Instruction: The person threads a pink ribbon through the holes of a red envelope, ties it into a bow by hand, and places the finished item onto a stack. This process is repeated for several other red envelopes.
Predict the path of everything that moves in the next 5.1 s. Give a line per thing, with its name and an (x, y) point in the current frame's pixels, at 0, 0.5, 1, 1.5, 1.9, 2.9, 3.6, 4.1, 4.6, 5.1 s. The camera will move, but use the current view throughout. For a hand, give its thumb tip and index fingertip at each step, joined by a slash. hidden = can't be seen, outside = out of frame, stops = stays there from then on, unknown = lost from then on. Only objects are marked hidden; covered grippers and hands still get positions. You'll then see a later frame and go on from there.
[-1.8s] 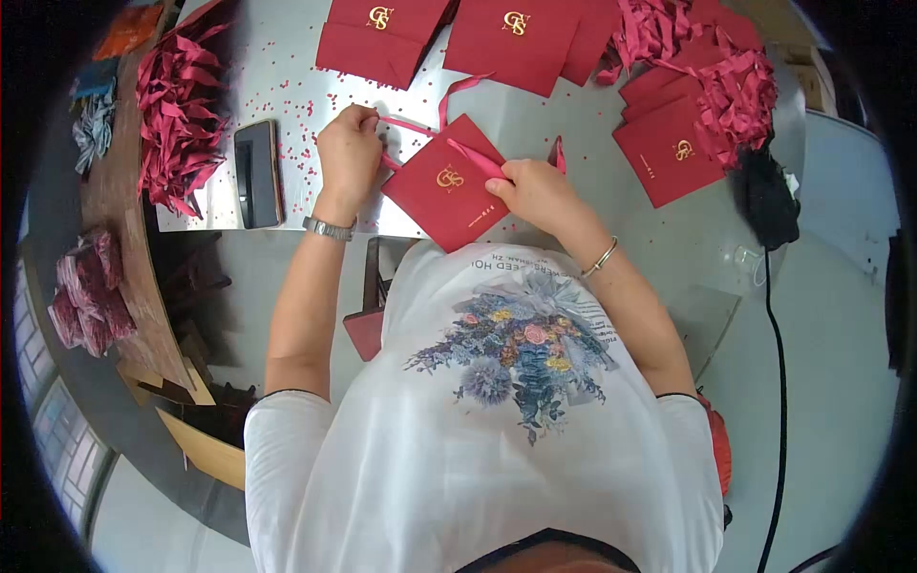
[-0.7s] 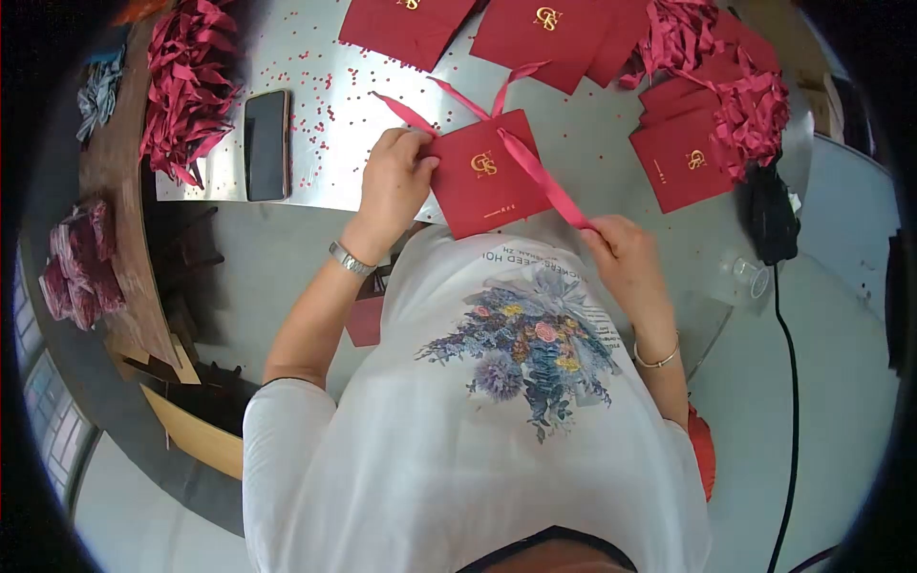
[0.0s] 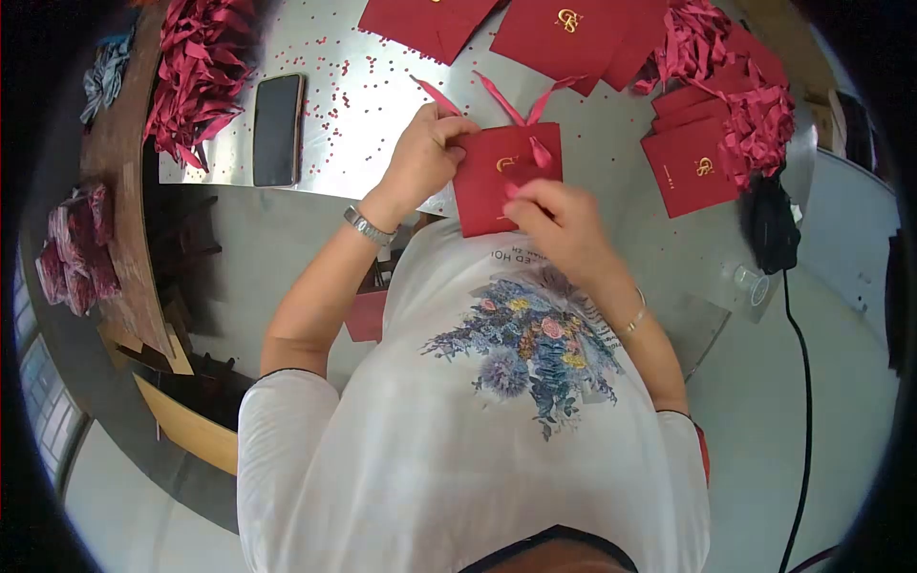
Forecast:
pink satin ribbon: (540, 155) (536, 143) (523, 137) (526, 141) (526, 140) (531, 146) stops
left hand: (461, 150)/(471, 132) (462, 149)/(459, 140) (453, 144)/(450, 138) (458, 150)/(456, 133) stops
right hand: (509, 211)/(510, 208) (481, 156)/(495, 162) (505, 176)/(512, 170) (502, 173)/(515, 175) (503, 173)/(516, 175) (507, 179)/(523, 185) stops

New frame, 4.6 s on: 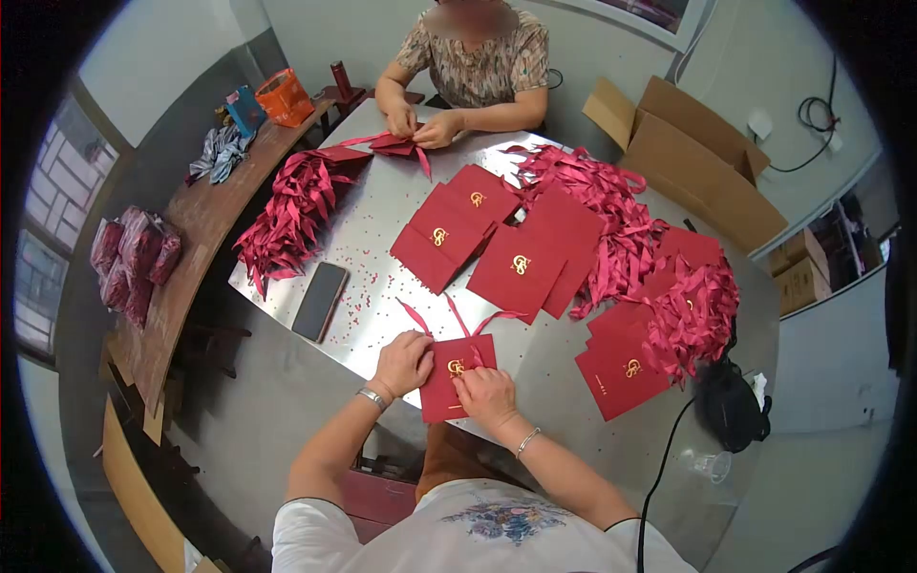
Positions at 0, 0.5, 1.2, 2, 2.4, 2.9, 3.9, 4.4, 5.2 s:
right hand: (457, 380)/(468, 385) (456, 380)/(468, 384) (457, 381)/(469, 384) (458, 380)/(469, 383) (454, 389)/(464, 384) (459, 384)/(469, 386) (451, 367)/(458, 363) (436, 363)/(446, 365) (440, 362)/(444, 369)

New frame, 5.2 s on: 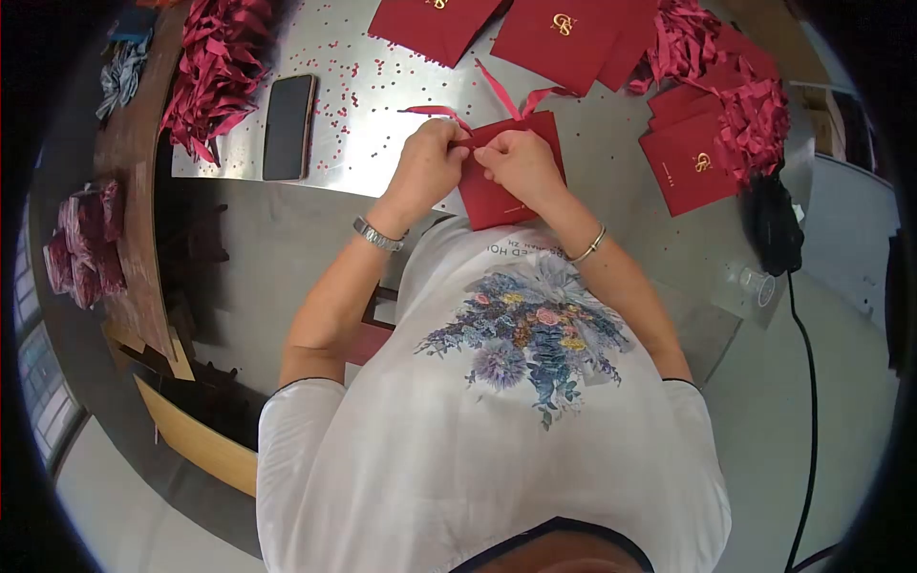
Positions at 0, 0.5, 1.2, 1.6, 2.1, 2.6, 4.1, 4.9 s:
red envelope with gold logo: (510, 169) (511, 167) (507, 163) (505, 163) (506, 164) (508, 164) (500, 151) (495, 153)
pink satin ribbon: (527, 127) (529, 133) (541, 135) (538, 134) (502, 99) (493, 94) (513, 154) (473, 133)
left hand: (462, 150)/(458, 140) (461, 153)/(462, 147) (460, 142)/(461, 129) (458, 141)/(464, 136) (457, 144)/(463, 132) (458, 145)/(465, 132) (449, 137)/(449, 137) (446, 101)/(464, 86)
right hand: (478, 153)/(483, 161) (479, 152)/(493, 155) (479, 139)/(487, 144) (484, 143)/(493, 150) (479, 141)/(489, 146) (481, 140)/(485, 144) (519, 190)/(542, 129) (520, 194)/(532, 133)

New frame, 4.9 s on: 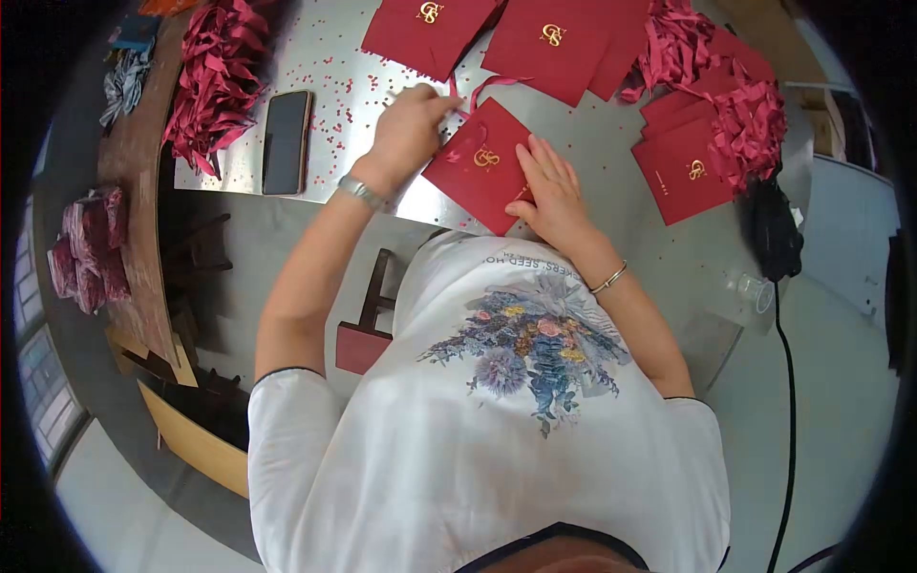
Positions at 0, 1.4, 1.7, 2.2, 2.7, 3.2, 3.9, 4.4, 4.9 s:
red envelope with gold logo: (487, 166) (553, 164) (679, 193) stops
pink satin ribbon: (464, 148) (556, 144) (709, 181) hidden hidden hidden hidden hidden hidden
red envelope with gold logo: (547, 46) (547, 46) (547, 46) (560, 51) (497, 173) (498, 187) (489, 196) stops
pink satin ribbon: hidden hidden hidden hidden (620, 177) (623, 156) (591, 153) (582, 156) (581, 155)
left hand: (437, 116)/(454, 101) (497, 150)/(487, 112) (491, 105)/(492, 85) (571, 23)/(581, 17) (489, 136)/(493, 116) (495, 156)/(496, 142) (490, 165)/(495, 149) (485, 166)/(484, 152) (491, 172)/(493, 159)
right hand: (512, 207)/(522, 146) (601, 185)/(604, 166) (689, 219)/(716, 221) (642, 98)/(657, 80) (609, 210)/(623, 183) (543, 161)/(545, 154) (504, 167)/(519, 173) stops

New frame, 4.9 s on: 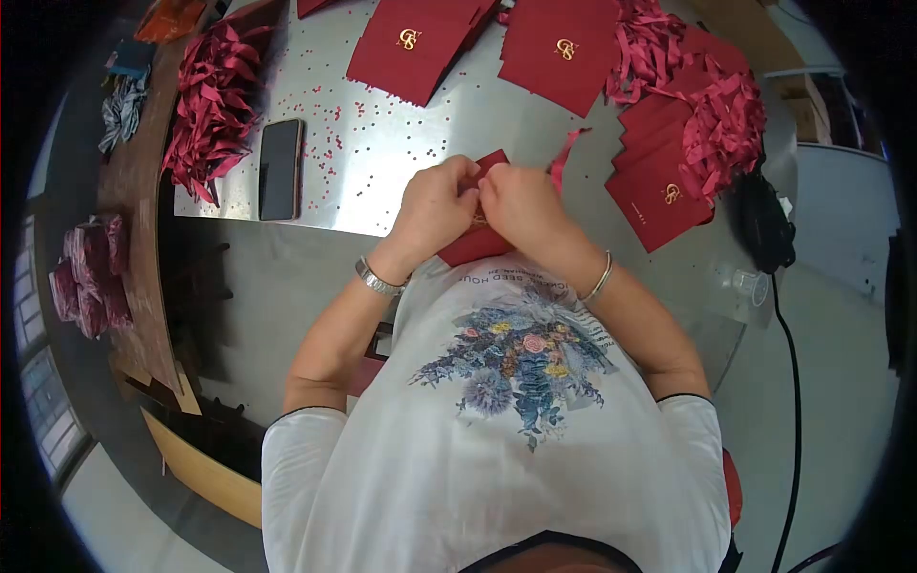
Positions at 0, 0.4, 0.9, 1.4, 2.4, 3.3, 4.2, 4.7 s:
pink satin ribbon: (559, 165) (556, 161) (483, 180) (507, 181) (473, 195) (489, 178) (488, 172) (489, 170)
left hand: (473, 188)/(475, 176) (464, 182)/(469, 180) (414, 142)/(421, 141) (428, 195)/(435, 174) (424, 209)/(428, 199) (433, 201)/(431, 193) (422, 193)/(432, 183) (426, 190)/(429, 183)
right hand: (483, 181)/(501, 186) (474, 192)/(491, 196) (476, 196)/(491, 190) (530, 202)/(531, 186) (504, 240)/(501, 228) (448, 203)/(462, 216) (444, 194)/(457, 205) (439, 196)/(454, 204)

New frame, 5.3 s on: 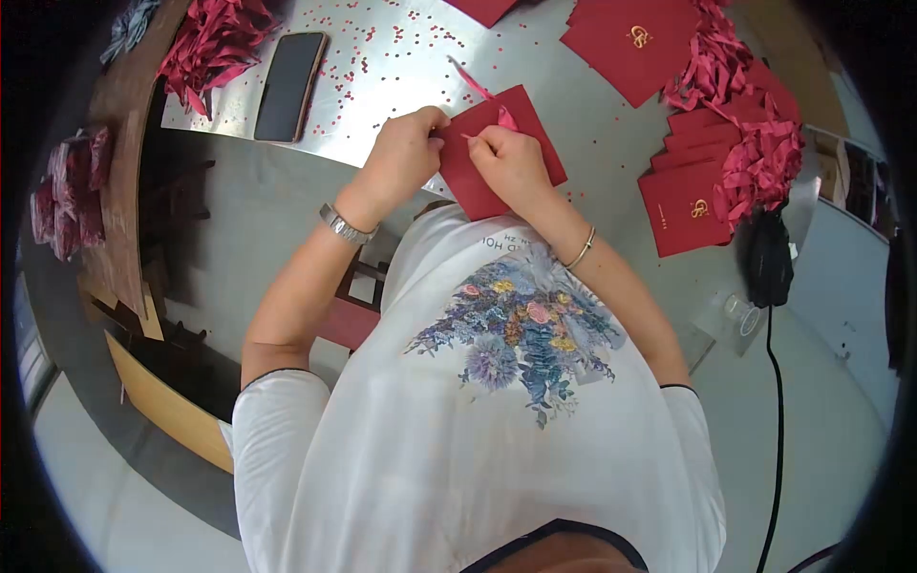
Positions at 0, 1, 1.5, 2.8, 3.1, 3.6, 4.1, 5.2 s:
red envelope with gold logo: (497, 153) (511, 142) (510, 143) (515, 146) (517, 138) (503, 135) (504, 136) (515, 138)
pink satin ribbon: (507, 120) (520, 108) (514, 109) (515, 114) (514, 115) (512, 141) (486, 127) (428, 56)
left hand: (441, 136)/(443, 126) (450, 137)/(457, 128) (346, 47)/(381, 47) (444, 130)/(456, 124) (455, 139)/(460, 131) (419, 128)/(422, 125) (435, 85)/(436, 84) (491, 92)/(482, 91)
right hand: (470, 141)/(480, 149) (461, 137)/(473, 141) (468, 140)/(483, 148) (471, 141)/(484, 146) (473, 149)/(486, 153) (509, 177)/(552, 110) (510, 173)/(540, 111) (637, 123)/(649, 101)

